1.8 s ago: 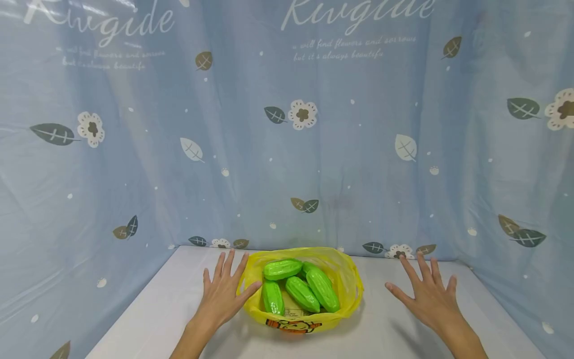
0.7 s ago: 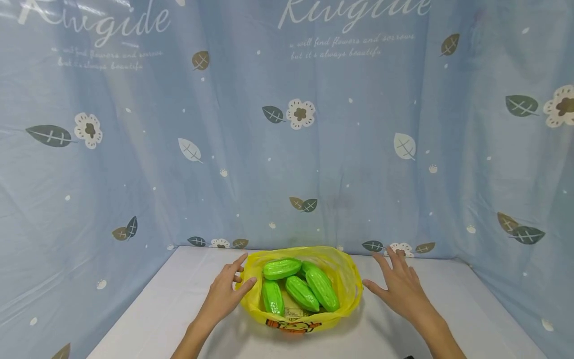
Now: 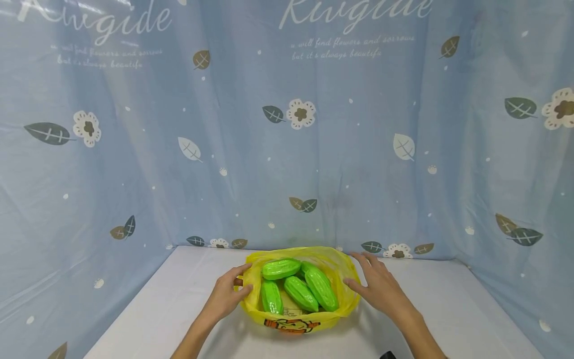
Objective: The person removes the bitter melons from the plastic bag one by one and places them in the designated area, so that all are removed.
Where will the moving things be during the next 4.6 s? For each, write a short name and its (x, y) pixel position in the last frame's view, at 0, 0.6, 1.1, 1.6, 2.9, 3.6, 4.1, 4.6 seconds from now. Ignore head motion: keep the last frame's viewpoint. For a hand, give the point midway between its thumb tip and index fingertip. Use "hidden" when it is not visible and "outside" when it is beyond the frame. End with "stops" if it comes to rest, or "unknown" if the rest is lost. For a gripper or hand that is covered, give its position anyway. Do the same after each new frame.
right hand: (347, 269) (334, 270) (325, 273) (318, 280) (313, 291) (313, 290) (314, 285) (315, 277)

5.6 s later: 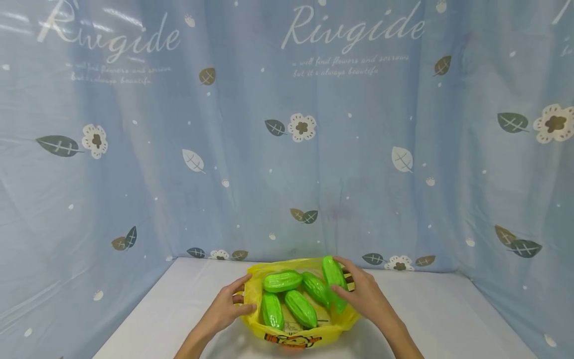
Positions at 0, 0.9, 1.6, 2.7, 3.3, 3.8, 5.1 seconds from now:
green bitter melon: (335, 283) (351, 279) (362, 278) (371, 282) (373, 286) (372, 289) (365, 281)
right hand: (331, 275) (349, 269) (359, 269) (370, 275) (372, 278) (371, 281) (367, 275)

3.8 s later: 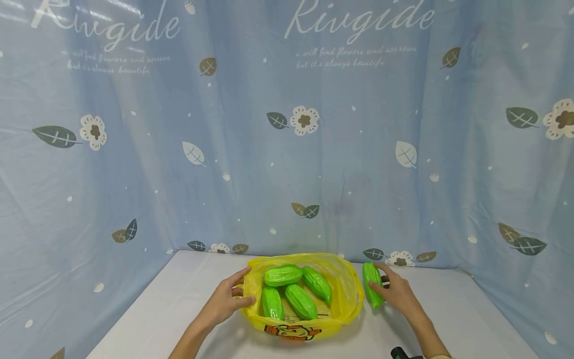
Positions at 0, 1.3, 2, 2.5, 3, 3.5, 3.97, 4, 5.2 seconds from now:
right hand: (372, 277) (368, 271) (368, 271) (369, 271) (368, 265) (359, 262) (349, 262) (348, 262) (324, 266)

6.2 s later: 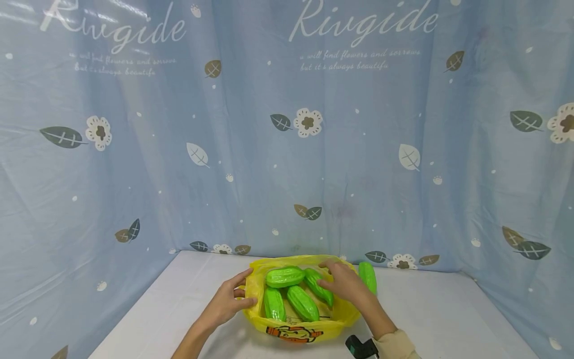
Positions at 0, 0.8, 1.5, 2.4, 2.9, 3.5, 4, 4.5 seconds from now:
green bitter melon: (319, 287) (319, 287) (318, 285) (318, 286) (320, 288) (324, 286) (329, 285) (337, 284)
right hand: (316, 278) (312, 282) (311, 283) (313, 284) (315, 284) (319, 283) (324, 284) (332, 281)

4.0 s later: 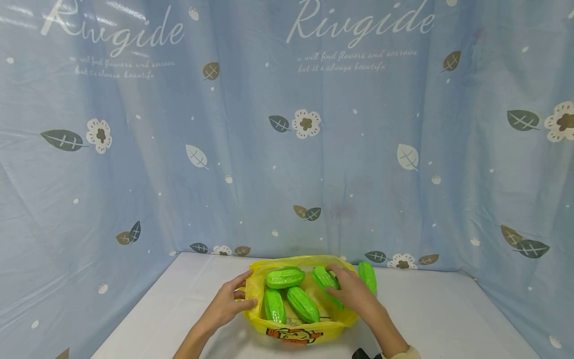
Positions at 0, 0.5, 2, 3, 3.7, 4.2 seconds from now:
green bitter melon: (328, 285) (336, 284) (367, 277) (383, 275) (387, 278) (388, 282)
right hand: (324, 284) (331, 281) (364, 273) (382, 270) (389, 273) (391, 277)

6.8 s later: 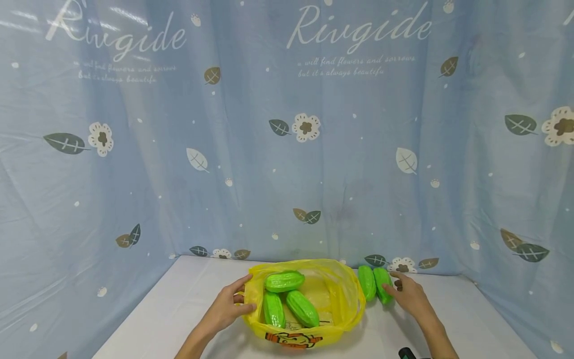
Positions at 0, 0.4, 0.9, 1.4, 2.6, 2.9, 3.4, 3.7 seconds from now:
right hand: (388, 281) (382, 275) (363, 274) (351, 274) (324, 282) (317, 285) (305, 293) (300, 298)

